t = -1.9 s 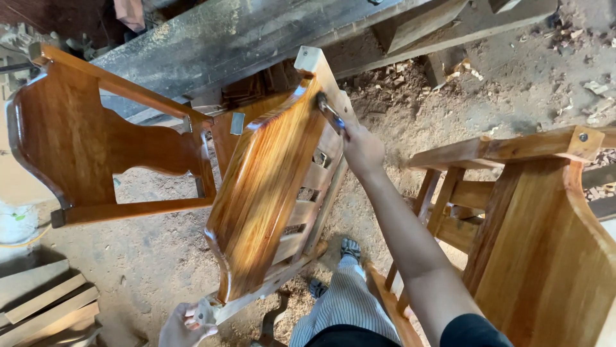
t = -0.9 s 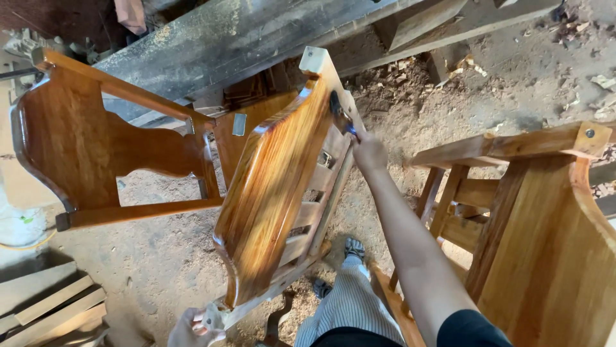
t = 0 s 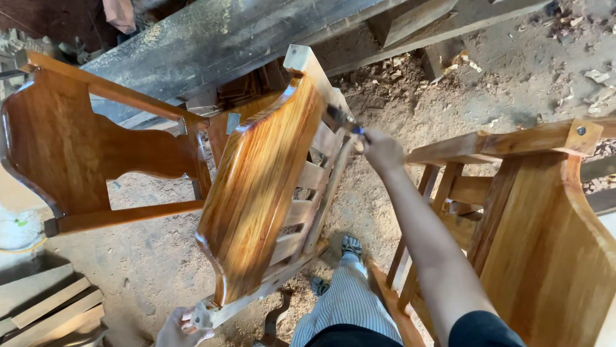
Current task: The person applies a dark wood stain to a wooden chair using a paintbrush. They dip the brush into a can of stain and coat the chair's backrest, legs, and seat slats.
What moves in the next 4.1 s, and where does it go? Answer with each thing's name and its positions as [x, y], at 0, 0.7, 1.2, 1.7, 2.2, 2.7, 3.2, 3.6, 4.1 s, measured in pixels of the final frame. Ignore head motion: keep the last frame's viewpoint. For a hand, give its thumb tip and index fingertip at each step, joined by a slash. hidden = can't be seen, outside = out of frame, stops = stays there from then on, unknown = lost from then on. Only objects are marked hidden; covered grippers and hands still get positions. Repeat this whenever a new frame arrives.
blue-handled paintbrush: [348, 124] [287, 211] [269, 251] [266, 272] [271, 249] [235, 300] [217, 299] [267, 277] [230, 270]
partly stained slatted wooden chair frame: [281, 186] [266, 193] [261, 186] [260, 187] [269, 184] stops
left hand: [214, 329]/[194, 312] [194, 328]/[180, 310] [190, 304]/[178, 287] [189, 297]/[181, 277] [181, 294]/[183, 285] outside outside outside outside
right hand: [357, 138]/[358, 143] [300, 220]/[301, 212] [282, 263]/[284, 256] [279, 283]/[278, 273] [286, 263]/[289, 258] [250, 299]/[257, 291] [235, 300]/[243, 290] [276, 277]/[281, 273] [244, 281]/[250, 279]

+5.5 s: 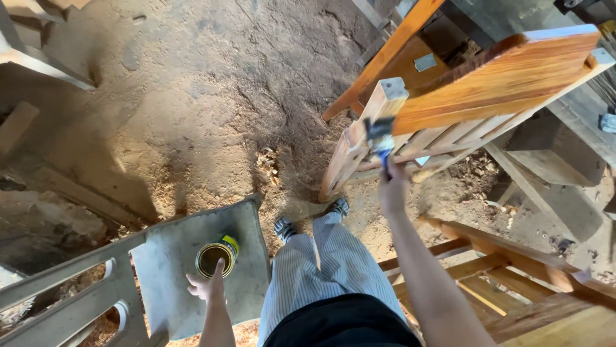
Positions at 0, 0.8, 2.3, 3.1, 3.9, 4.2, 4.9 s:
blue-handled paintbrush: [383, 147] [379, 153] [343, 169] [319, 157] [346, 98] [335, 95] [347, 115]
yellow-green can of wood stain: [217, 258] [217, 258] [216, 243] [223, 241] [232, 242] [229, 246] [225, 245]
left hand: [224, 259]/[185, 275] [247, 281]/[210, 271] [232, 251]/[186, 251] [242, 246]/[209, 237] [248, 256]/[203, 258] [249, 254]/[203, 256] [248, 251]/[201, 251]
right hand: [383, 169]/[386, 160] [375, 180]/[380, 170] [346, 189]/[349, 183] [333, 180]/[318, 172] [338, 95]/[348, 96] [330, 96]/[338, 92] [339, 110]/[345, 105]

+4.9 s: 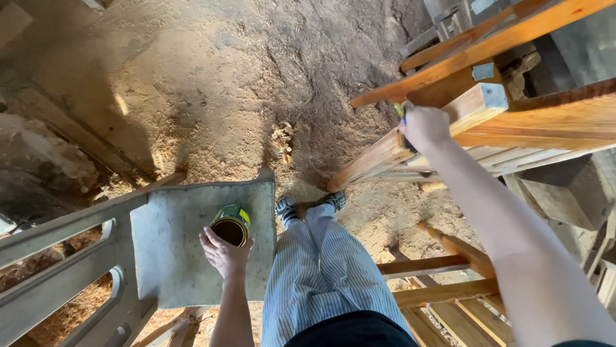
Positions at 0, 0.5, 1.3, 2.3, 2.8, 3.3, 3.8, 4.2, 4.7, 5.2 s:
blue-handled paintbrush: [405, 128] [438, 107] [558, 91] [542, 96] [464, 144] [455, 144] [411, 159] [356, 195] [374, 204] [400, 205]
yellow-green can of wood stain: [230, 227] [228, 230] [226, 235] [256, 242] [272, 236] [272, 236] [297, 247] [366, 258] [361, 239] [383, 240]
left hand: [252, 239]/[203, 228] [247, 239]/[201, 229] [243, 244]/[197, 230] [271, 259]/[227, 228] [284, 255]/[244, 217] [284, 256]/[245, 219] [307, 267]/[277, 225] [363, 282]/[356, 232] [389, 302]/[370, 208] [388, 278]/[376, 202]
right hand: [399, 121]/[407, 117] [434, 101]/[445, 101] [574, 82]/[586, 81] [560, 75]/[568, 83] [452, 150]/[458, 149] [453, 139]/[455, 143] [423, 157]/[415, 157] [369, 194]/[351, 197] [387, 205]/[375, 201] [419, 209]/[398, 205]

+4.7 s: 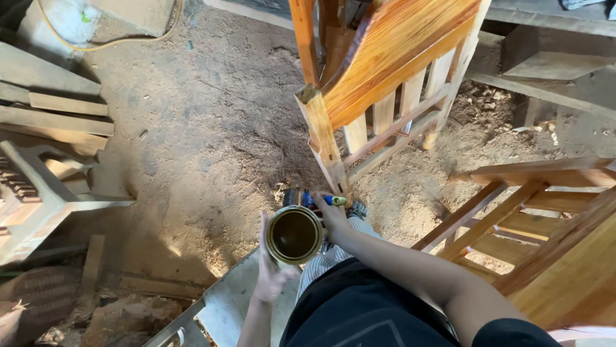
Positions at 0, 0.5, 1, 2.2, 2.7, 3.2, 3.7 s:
blue-handled paintbrush: [310, 200] [323, 185] [333, 172] [330, 182] [328, 187] [339, 187] [385, 194]
yellow-green can of wood stain: [295, 234] [318, 221] [330, 198] [317, 185] [315, 187] [317, 188] [325, 179]
left hand: [293, 266]/[260, 216] [305, 249]/[292, 202] [338, 230]/[310, 177] [316, 208]/[301, 165] [315, 205]/[300, 167] [314, 205]/[304, 168] [323, 198]/[312, 161]
right hand: [315, 193]/[312, 196] [333, 178]/[328, 185] [341, 167]/[333, 170] [326, 194]/[328, 187] [325, 197]/[326, 191] [334, 189]/[339, 188] [386, 195]/[387, 195]

